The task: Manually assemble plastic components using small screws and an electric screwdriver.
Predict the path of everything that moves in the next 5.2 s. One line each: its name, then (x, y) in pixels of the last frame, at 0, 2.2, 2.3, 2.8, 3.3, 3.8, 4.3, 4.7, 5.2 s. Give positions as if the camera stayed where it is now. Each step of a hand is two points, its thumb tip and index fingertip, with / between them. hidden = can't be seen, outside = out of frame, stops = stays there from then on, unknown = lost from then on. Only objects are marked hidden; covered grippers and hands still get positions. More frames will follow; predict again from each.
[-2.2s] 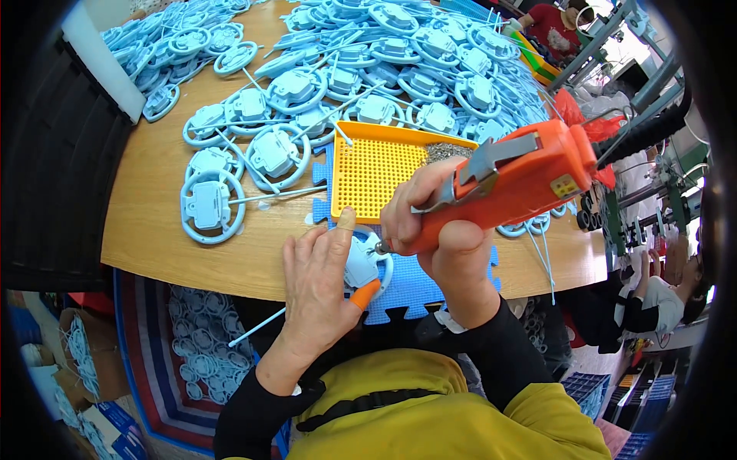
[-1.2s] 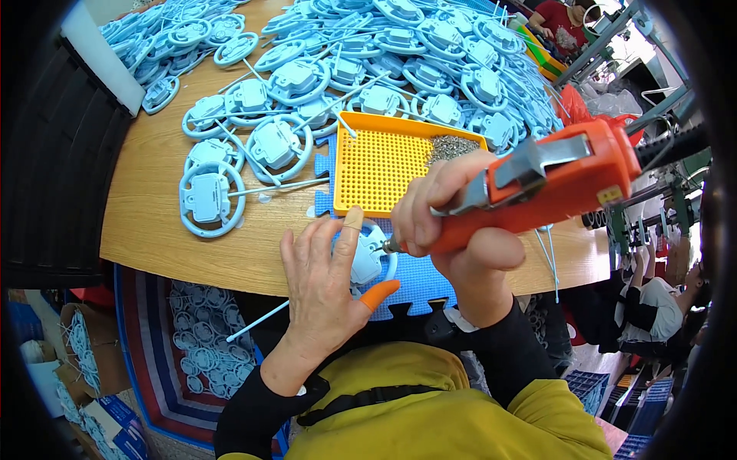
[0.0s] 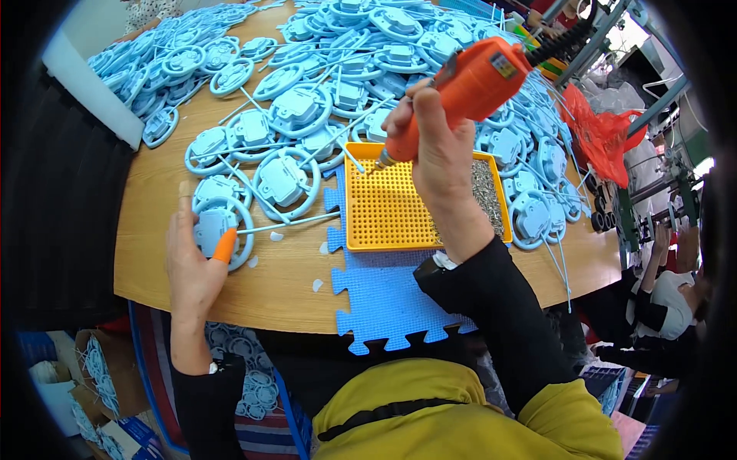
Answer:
orange electric screwdriver: (461, 94) (449, 102) (443, 94) (433, 94) (551, 190) (488, 247) (483, 256) (485, 288) (487, 114)
blue plastic toy steering wheel: (221, 232) (187, 343) hidden hidden hidden hidden hidden hidden hidden
blue plastic toy steering wheel: (286, 183) (286, 183) (286, 183) (264, 231) (383, 307) (381, 306) (383, 305) (378, 305) (229, 364)
left hand: (232, 236)/(190, 190) (247, 294)/(217, 236) (287, 232)/(266, 162) (275, 255)/(215, 184) (383, 332)/(394, 268) (396, 328)/(368, 245) (397, 329)/(376, 251) (391, 324)/(374, 254) (226, 265)/(191, 204)
right hand: (426, 88)/(414, 90) (412, 92)/(402, 99) (403, 92)/(395, 99) (397, 91)/(389, 105) (601, 181)/(510, 151) (463, 322)/(401, 235) (432, 340)/(395, 251) (389, 360)/(376, 282) (467, 105)/(442, 104)

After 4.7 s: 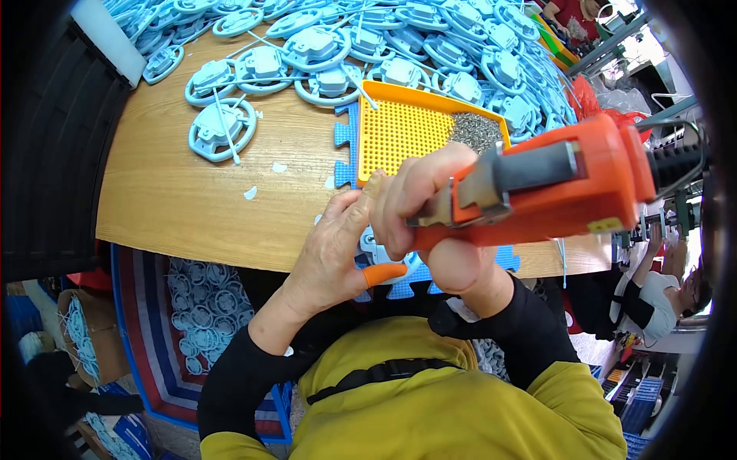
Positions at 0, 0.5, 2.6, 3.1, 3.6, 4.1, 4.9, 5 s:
orange electric screwdriver: (536, 190) (517, 60) (571, 178) (527, 171) (567, 98) (560, 83) (465, 47) (458, 45)
blue plastic toy steering wheel: (386, 247) (217, 307) hidden hidden hidden hidden hidden hidden
blue plastic toy steering wheel: (222, 128) (222, 128) (388, 226) (381, 229) hidden hidden hidden hidden
blue plastic toy steering wheel: (293, 23) (293, 23) (293, 23) (293, 23) (293, 23) (299, 29) (274, 137) (316, 205)
left hand: (397, 269)/(388, 189) (223, 194)/(194, 126) (411, 247)/(389, 177) (412, 253)/(403, 183) (307, 114)/(294, 51) (304, 52)/(316, 20) (225, 157)/(203, 116) (251, 232)/(246, 186)
right hand: (441, 264)/(409, 193) (502, 46)/(474, 47) (539, 221)/(481, 171) (478, 227)/(451, 182) (557, 98)/(517, 93) (551, 90)/(505, 87) (429, 33)/(440, 39) (423, 37)/(431, 42)

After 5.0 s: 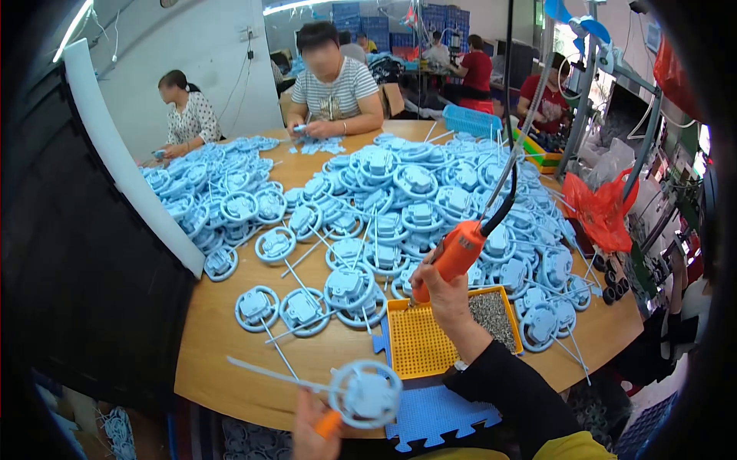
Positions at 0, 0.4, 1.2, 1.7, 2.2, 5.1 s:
orange electric screwdriver: (449, 260) (474, 253) (544, 359) (554, 378) (532, 377) (541, 344)
blue plastic toy steering wheel: (365, 393) (407, 404) (434, 410) (432, 413) (425, 418) (436, 413)
left hand: (323, 415)/(313, 380) (385, 430)/(349, 401) (448, 414)/(429, 387) (450, 423)/(445, 417) (448, 434)/(436, 414) unknown
right hand: (422, 267)/(430, 260) (442, 259)/(453, 247) (544, 387)/(502, 363) (552, 409)/(509, 384) (523, 417)/(489, 389) (502, 384)/(501, 350)

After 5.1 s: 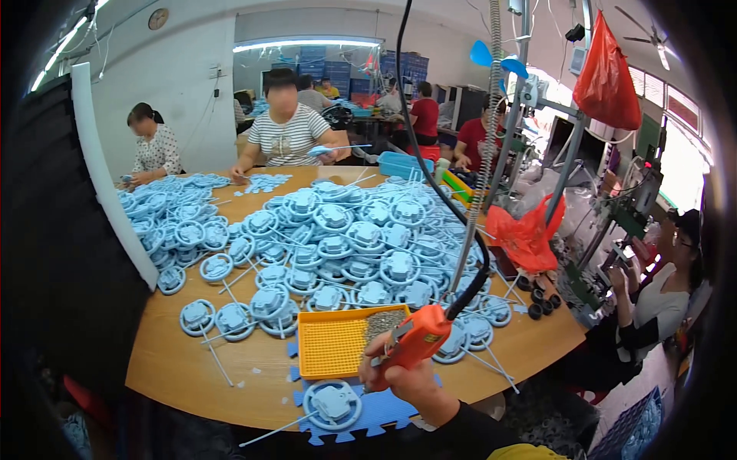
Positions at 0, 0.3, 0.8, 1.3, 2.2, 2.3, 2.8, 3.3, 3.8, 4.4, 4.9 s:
orange electric screwdriver: (411, 345) (418, 356) (389, 358) (384, 367) (353, 289) (350, 288) (339, 278) (344, 274) (363, 349) (360, 351) (363, 355)
blue plastic toy steering wheel: (268, 301) (268, 301) (268, 301) (268, 301) (268, 301) (268, 301) (264, 372) (308, 409) (321, 401) (320, 399) (312, 405)
left hand: outside/(41, 355) (161, 455)/(73, 365) (258, 438)/(225, 402) (352, 419)/(316, 383) (259, 338)/(249, 297) (270, 319)/(269, 282) (276, 391)/(260, 351) (317, 438)/(313, 396) (342, 416)/(305, 374) (343, 417)/(310, 376) (331, 425)/(300, 383)
right hand: (376, 377)/(373, 349) (393, 384)/(380, 362) (360, 388)/(346, 367) (342, 402)/(347, 382) (325, 295)/(329, 291) (323, 293)/(328, 288) (312, 283)/(321, 280) (317, 279)/(326, 275) (342, 375)/(335, 358) (337, 378)/(335, 371) (351, 380)/(334, 365)

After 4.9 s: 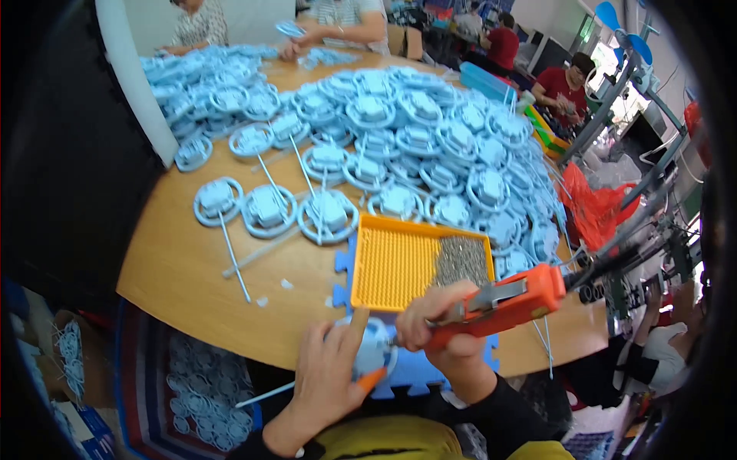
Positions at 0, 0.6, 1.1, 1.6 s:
orange electric screwdriver: (495, 308) (512, 256) (586, 247) (584, 235)
blue plastic toy steering wheel: (251, 139) (251, 139) (247, 120) (261, 261)
blue plastic toy steering wheel: (288, 129) (291, 130) (292, 130) (279, 183)
left hand: (378, 373)/(356, 312) (341, 154)/(325, 109) (307, 132)/(279, 111) (289, 137)/(292, 105)
right hand: (477, 348)/(435, 308) (497, 266)/(470, 248) (546, 283)/(517, 261) (533, 284)/(512, 257)

